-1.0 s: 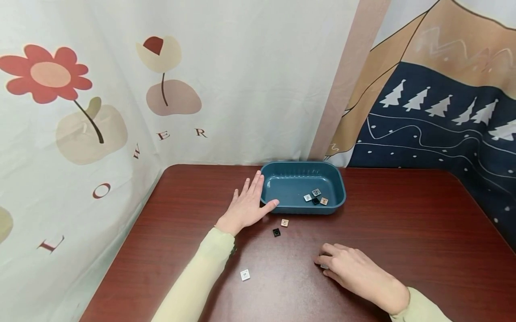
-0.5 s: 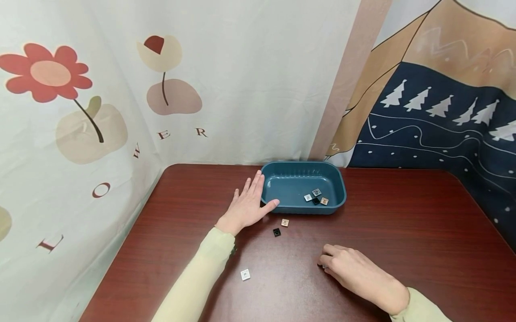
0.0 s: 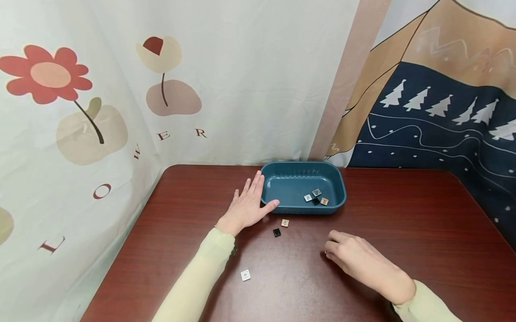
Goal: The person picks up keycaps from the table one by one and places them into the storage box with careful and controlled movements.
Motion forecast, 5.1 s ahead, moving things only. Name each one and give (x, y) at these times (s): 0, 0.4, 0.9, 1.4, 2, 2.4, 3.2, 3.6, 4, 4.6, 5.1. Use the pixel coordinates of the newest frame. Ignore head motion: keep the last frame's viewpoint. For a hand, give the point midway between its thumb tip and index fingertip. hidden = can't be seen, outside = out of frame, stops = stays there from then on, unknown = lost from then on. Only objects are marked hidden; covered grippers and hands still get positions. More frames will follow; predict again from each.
white keycap: (327, 253) (330, 230) (333, 207) (335, 190) (329, 185) (324, 187) (321, 192) (322, 196) stops
right hand: (319, 257) (322, 231) (324, 207) (327, 190) (320, 185) (316, 187) (312, 191) (314, 189) (324, 184) (329, 192) (327, 196)

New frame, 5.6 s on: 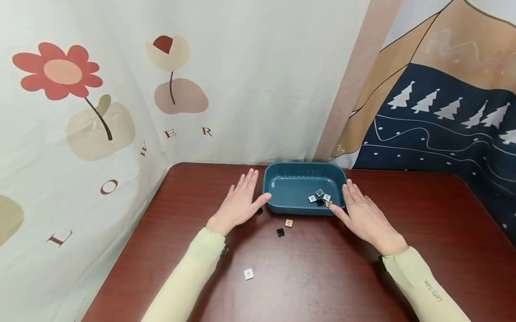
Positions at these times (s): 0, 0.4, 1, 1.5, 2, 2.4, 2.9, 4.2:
left hand: (256, 182) (237, 184) (228, 208) (223, 224) (219, 226) (225, 223) (245, 210) (282, 191)

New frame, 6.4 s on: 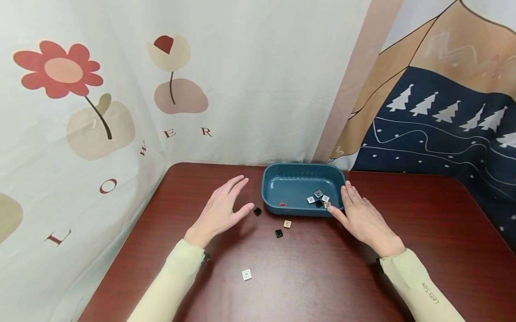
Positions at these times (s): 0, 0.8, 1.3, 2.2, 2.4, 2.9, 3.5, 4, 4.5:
black keycap: (257, 211) (257, 211) (257, 211) (255, 216) (252, 217) (250, 211) (260, 198) (273, 187) (278, 186)
left hand: (243, 192) (246, 205) (253, 209) (249, 220) (248, 220) (247, 214) (257, 201) (270, 189) (275, 188)

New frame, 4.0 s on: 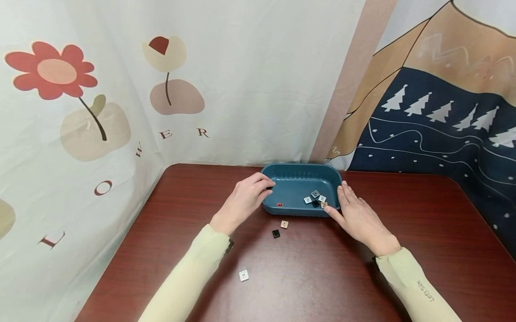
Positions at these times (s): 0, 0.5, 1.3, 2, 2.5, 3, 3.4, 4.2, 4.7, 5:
black keycap: (269, 188) (274, 186) (276, 189) (275, 198) stops
left hand: (267, 190) (272, 189) (273, 192) (272, 187) (260, 193) (251, 212) (245, 223) (251, 274) (241, 282) (240, 280)

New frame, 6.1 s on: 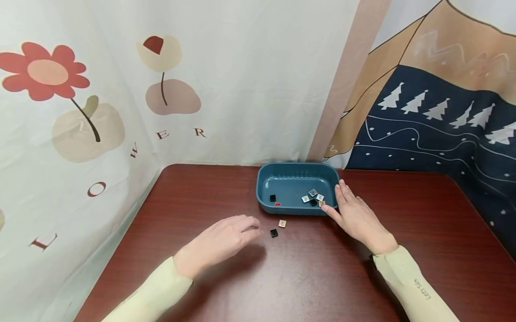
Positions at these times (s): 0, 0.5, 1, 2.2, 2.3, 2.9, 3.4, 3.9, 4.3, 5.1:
left hand: (246, 237) (269, 216) (275, 198) (284, 189) (284, 189) (282, 189) (283, 183) (284, 184) (284, 192) (283, 224)

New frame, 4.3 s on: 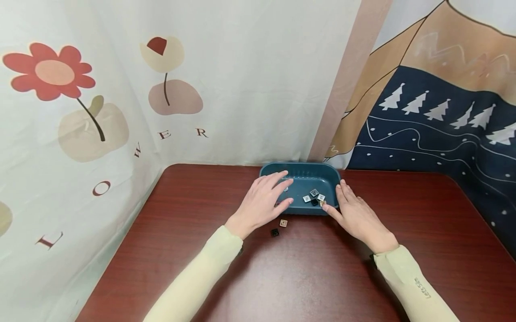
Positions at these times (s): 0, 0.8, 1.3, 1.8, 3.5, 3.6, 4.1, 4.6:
left hand: (285, 191) (285, 223) (279, 236) (274, 242) (262, 240) (263, 240) (271, 230) (277, 210)

